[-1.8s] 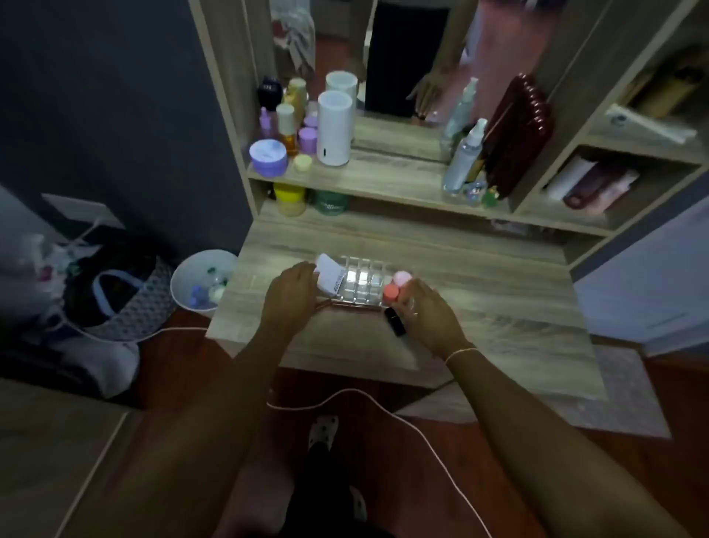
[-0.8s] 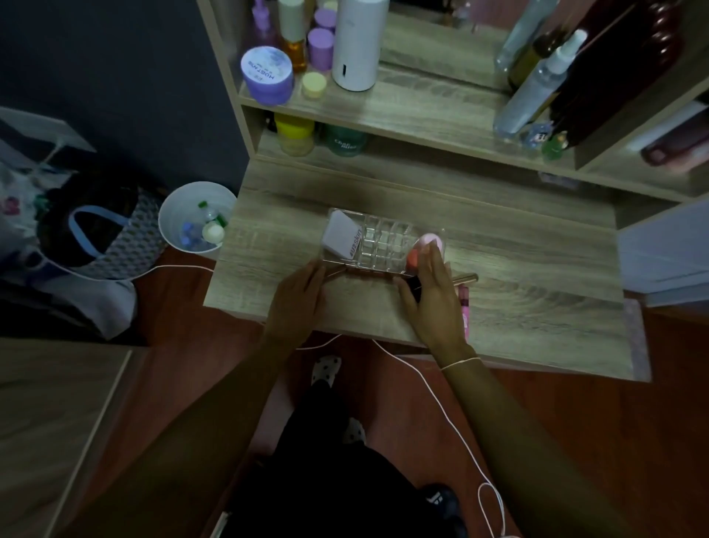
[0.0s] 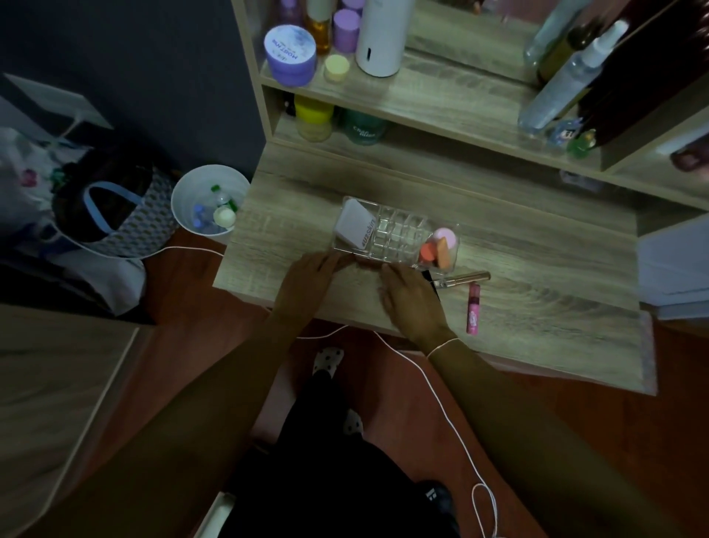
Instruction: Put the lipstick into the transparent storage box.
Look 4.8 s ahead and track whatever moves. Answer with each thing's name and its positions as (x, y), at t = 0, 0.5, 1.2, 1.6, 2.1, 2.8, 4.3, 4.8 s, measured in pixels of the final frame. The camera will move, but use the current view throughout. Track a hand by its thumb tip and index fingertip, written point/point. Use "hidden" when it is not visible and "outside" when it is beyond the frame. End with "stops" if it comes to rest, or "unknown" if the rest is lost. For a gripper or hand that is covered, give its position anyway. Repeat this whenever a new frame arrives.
slim brown lipstick: (345, 263) (353, 260) (389, 194) (398, 197) (397, 200) (392, 191) (388, 203) (388, 204)
slim brown lipstick: (371, 265) (368, 274) (415, 226) (432, 223) (429, 214) (423, 193) (408, 217) (413, 208)
left hand: (326, 275)/(334, 252) (341, 277)/(353, 255) (392, 204)/(394, 165) (399, 207)/(405, 170) (402, 209)/(406, 175) (391, 203)/(397, 164) (387, 219)/(390, 191) (388, 219)/(386, 189)
right hand: (385, 287)/(386, 264) (387, 275)/(382, 267) (408, 233)/(409, 222) (426, 229)/(429, 217) (423, 220)/(427, 210) (419, 202)/(425, 176) (402, 223)/(405, 217) (404, 222)/(408, 207)

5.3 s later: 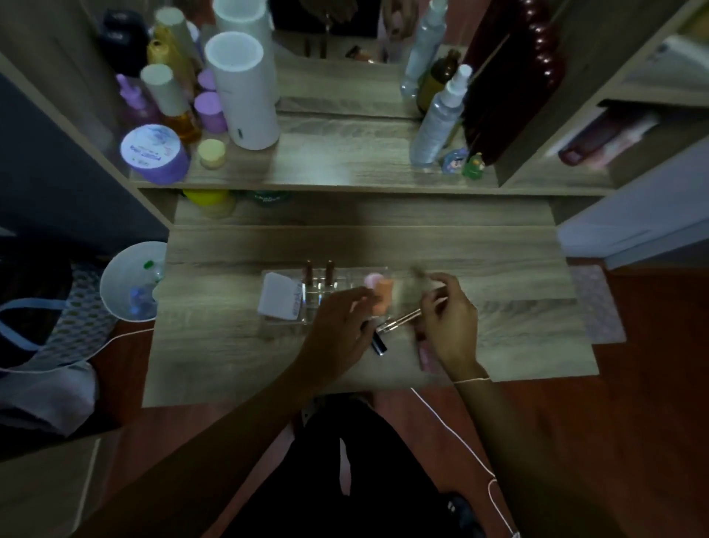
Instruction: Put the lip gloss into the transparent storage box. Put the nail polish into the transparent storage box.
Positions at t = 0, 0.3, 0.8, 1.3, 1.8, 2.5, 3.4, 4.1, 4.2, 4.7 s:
gold lip gloss tube: (403, 319) hidden hidden hidden (301, 273) (299, 296) (309, 288) stops
pink lip gloss tube: (423, 353) (428, 339) (466, 345) (463, 298) (389, 268) (349, 268) (343, 274) stops
black nail polish: (378, 343) (378, 343) (378, 343) (378, 343) (378, 343) (378, 343) (378, 343) (374, 335) (375, 337) (342, 292)
left hand: (370, 317)/(377, 295) (420, 326)/(437, 299) (415, 323)/(423, 307) (437, 280)/(449, 255) (300, 268)/(296, 257) (307, 290)/(307, 285) (310, 309)/(288, 278) (330, 356)/(310, 319) stops
right hand: (429, 291)/(430, 276) (418, 338)/(437, 324) (450, 353)/(462, 348) (446, 301)/(450, 292) (382, 287)/(383, 272) (347, 278)/(349, 274) (364, 279)/(369, 268) (368, 342)/(377, 334) (369, 343)/(376, 338) (332, 302)/(335, 292)

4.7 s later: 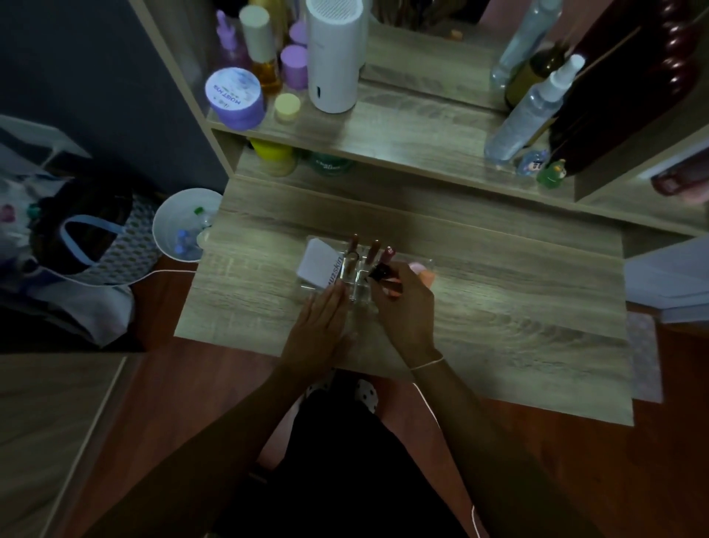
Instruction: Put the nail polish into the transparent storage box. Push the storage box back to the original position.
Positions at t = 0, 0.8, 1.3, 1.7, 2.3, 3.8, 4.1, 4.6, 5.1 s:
transparent storage box: (362, 274) (362, 274) (362, 274) (362, 274) (362, 274) (377, 270) (401, 267) (454, 273) (512, 277)
black nail polish: (382, 273) (374, 272) (373, 272) (366, 271) (365, 274) (548, 263) stops
left hand: (354, 329)/(344, 294) (350, 331)/(343, 291) (352, 331)/(343, 292) (351, 331)/(344, 292) (351, 332)/(343, 293) (325, 312)/(307, 279) (344, 303)/(330, 272) (395, 312)/(385, 274) (457, 315)/(449, 271)
right hand: (370, 280)/(376, 271) (372, 281)/(373, 265) (373, 281)/(374, 265) (375, 289)/(373, 262) (372, 294)/(368, 266) (400, 327)/(432, 301) (421, 322)/(454, 300) (480, 319)/(513, 301) (540, 323)/(568, 309)

